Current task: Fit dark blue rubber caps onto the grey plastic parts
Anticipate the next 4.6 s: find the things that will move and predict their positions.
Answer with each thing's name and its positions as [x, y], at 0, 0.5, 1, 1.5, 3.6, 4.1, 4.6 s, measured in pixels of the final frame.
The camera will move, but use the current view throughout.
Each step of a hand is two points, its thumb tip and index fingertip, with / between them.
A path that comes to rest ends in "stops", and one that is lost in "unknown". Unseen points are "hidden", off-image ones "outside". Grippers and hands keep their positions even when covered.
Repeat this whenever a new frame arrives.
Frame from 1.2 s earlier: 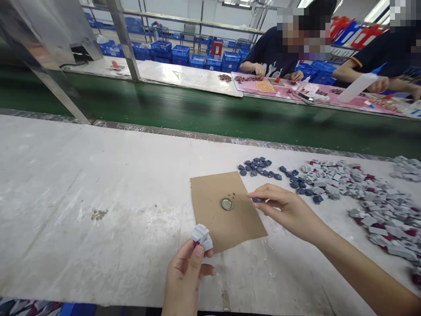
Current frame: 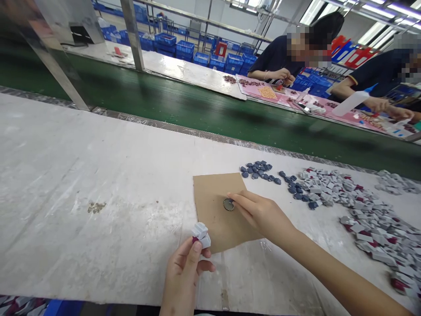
grey plastic part with maroon insert: [201, 235] [206, 241] [210, 255] [215, 262] hidden hidden hidden
dark blue rubber cap: [232, 201] [233, 202] [227, 242] [228, 253] hidden hidden hidden
grey plastic part with maroon insert: [402, 284] [402, 284] [402, 284] [402, 284] [402, 284] [372, 266] [335, 262]
left hand: [203, 238]/[206, 236] [211, 245]/[208, 237] [223, 260]/[211, 245] [225, 265]/[215, 250] unknown
right hand: [240, 202]/[227, 199] [239, 206]/[231, 205] [234, 246]/[224, 241] [237, 259]/[233, 264] [318, 229]/[341, 216] [352, 256]/[350, 246] [323, 217]/[323, 203]

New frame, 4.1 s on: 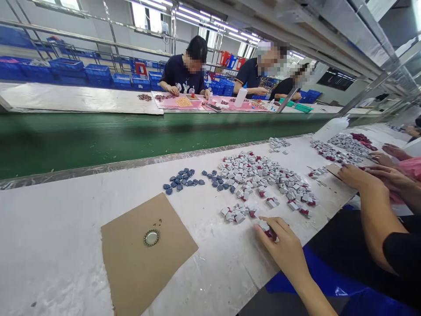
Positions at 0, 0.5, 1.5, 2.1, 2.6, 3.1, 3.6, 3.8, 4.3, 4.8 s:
grey plastic part with maroon insert: [266, 229] [237, 248] outside outside [124, 310] outside outside outside outside outside
dark blue rubber cap: hidden hidden [225, 188] [230, 192] [228, 191] [161, 265] [140, 303] [143, 291] [150, 238] [138, 281]
right hand: [256, 227]/[256, 218] [228, 208]/[228, 193] [225, 190]/[229, 191] [229, 195]/[228, 194] [227, 194]/[224, 192] [158, 266]/[157, 261] [142, 298]/[139, 299] [147, 290]/[134, 285] [154, 241]/[143, 241] [134, 292]/[135, 275]

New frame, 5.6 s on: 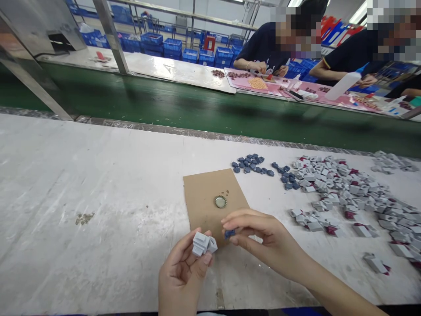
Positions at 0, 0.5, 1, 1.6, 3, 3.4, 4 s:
grey plastic part with maroon insert: [204, 245] [205, 239] [203, 256] [210, 264] outside hidden hidden
dark blue rubber cap: [230, 233] [222, 203] [217, 236] [217, 245] hidden hidden hidden
grey plastic part with maroon insert: [299, 216] [299, 216] [299, 216] [299, 216] hidden hidden [316, 220]
left hand: [211, 248]/[199, 231] [210, 242]/[201, 230] [216, 257]/[201, 251] [217, 262]/[204, 256] outside outside [288, 259]/[288, 232]
right hand: [233, 232]/[224, 228] [228, 203]/[221, 206] [226, 237]/[215, 231] [230, 250]/[216, 251] unknown

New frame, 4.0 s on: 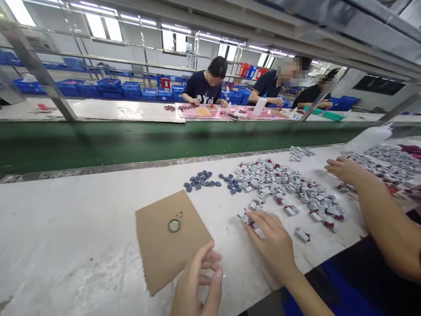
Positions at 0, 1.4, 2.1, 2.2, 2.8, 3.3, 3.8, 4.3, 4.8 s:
grey plastic part with maroon insert: [245, 218] hidden hidden [149, 266] [153, 269] [147, 281] [159, 275] [162, 270] [160, 275]
dark blue rubber cap: hidden hidden [220, 194] [216, 201] [166, 268] [162, 273] [172, 268] [159, 256] [156, 264]
right hand: [249, 225]/[246, 215] [208, 207]/[204, 197] [217, 195]/[216, 197] [213, 199]/[212, 202] [172, 264]/[161, 268] [165, 268]/[158, 274] [170, 264]/[169, 269] [169, 258]/[153, 251] [159, 260]/[150, 267]

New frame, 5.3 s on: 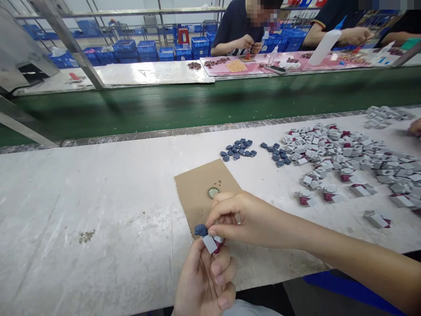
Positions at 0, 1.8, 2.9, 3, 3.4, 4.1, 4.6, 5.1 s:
grey plastic part with maroon insert: [212, 243] [163, 243] [184, 238] [186, 239] [187, 242] [193, 240] [190, 234] [199, 238]
dark blue rubber cap: [201, 230] [248, 231] [198, 222] [197, 224] [198, 229] [202, 230] [197, 225] [206, 229]
left hand: [209, 235]/[221, 248] [173, 243]/[174, 250] [193, 238]/[193, 239] [194, 241]/[193, 239] [197, 243]/[192, 240] [202, 240]/[199, 245] [186, 238]/[200, 229] [199, 243]/[197, 219]
right hand: [211, 232]/[207, 236] [242, 212]/[228, 206] [200, 222]/[195, 219] [198, 225]/[194, 222] [201, 231]/[196, 227] [204, 232]/[202, 236] [200, 223]/[192, 222] [210, 228]/[201, 226]

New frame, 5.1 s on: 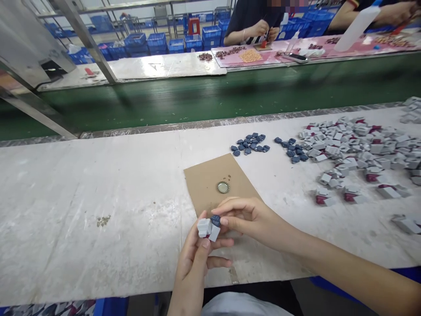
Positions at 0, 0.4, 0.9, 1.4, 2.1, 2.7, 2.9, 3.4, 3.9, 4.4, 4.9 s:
grey plastic part with maroon insert: [322, 197] [322, 197] [322, 197] [269, 221] [221, 219] [220, 224] [221, 225] [228, 232] [209, 228] [197, 230] [196, 226]
dark blue rubber cap: hidden hidden hidden hidden hidden hidden hidden hidden [260, 147] [258, 146] [247, 181]
left hand: [208, 234]/[206, 211] [220, 235]/[220, 224] unknown
right hand: [220, 220]/[211, 217] [219, 229]/[215, 228] [345, 194]/[351, 175] [268, 220]/[264, 203] [229, 240]/[214, 228] [228, 224]/[221, 212] [230, 226]/[223, 215] [235, 224]/[220, 217] [259, 147]/[261, 133] [257, 150]/[253, 149] [247, 182]/[241, 177]

